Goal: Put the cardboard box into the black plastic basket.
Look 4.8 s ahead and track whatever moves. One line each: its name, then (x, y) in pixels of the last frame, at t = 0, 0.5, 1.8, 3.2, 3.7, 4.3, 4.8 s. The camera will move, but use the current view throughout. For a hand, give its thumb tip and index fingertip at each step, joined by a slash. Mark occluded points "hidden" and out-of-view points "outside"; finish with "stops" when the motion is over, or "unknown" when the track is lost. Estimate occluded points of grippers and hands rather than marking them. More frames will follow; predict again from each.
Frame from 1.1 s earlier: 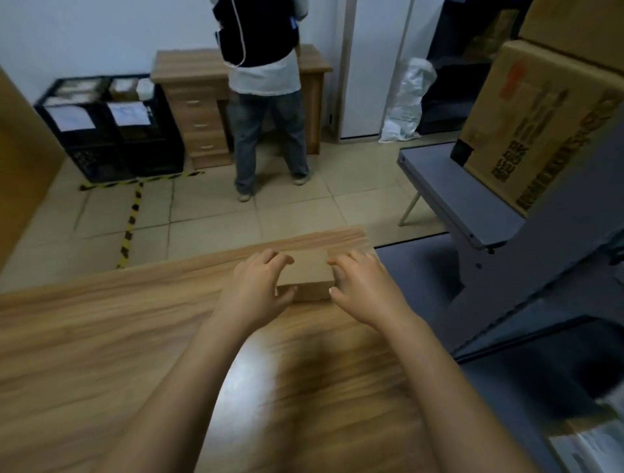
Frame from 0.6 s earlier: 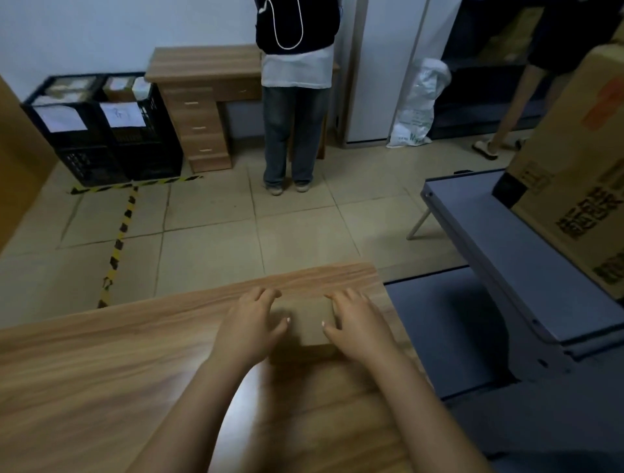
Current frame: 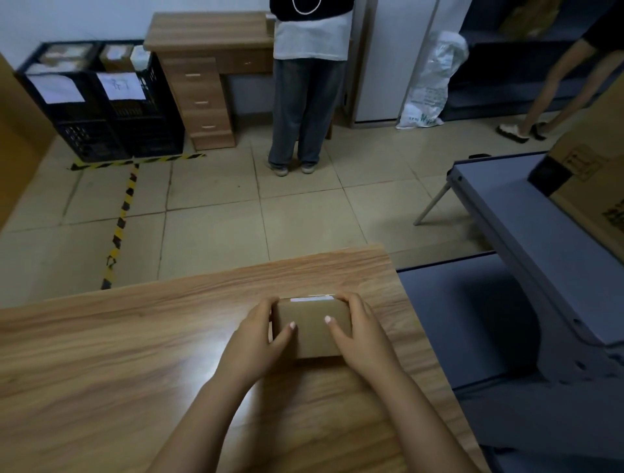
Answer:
small cardboard box with white labels: (311, 328) (316, 373) (333, 428) hidden hidden hidden hidden
left hand: (294, 323)/(283, 299) (299, 391)/(286, 357) outside/(304, 411) unknown
right hand: (329, 314)/(335, 292) (339, 378)/(360, 332) (353, 449)/(359, 397) unknown

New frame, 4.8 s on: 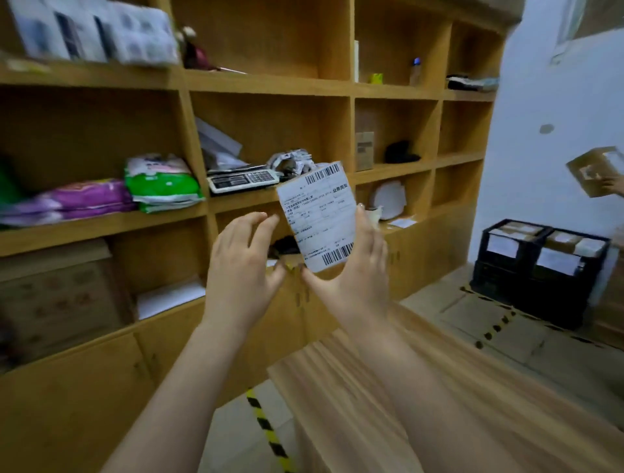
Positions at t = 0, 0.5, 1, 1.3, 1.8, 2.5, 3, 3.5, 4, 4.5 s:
small cardboard box with white labels: (320, 216) (62, 311) outside outside outside outside outside outside outside outside
left hand: (277, 264)/(270, 219) (9, 405)/outside outside unknown
right hand: (298, 266)/(360, 208) (40, 377)/(113, 281) outside outside outside outside outside outside outside outside

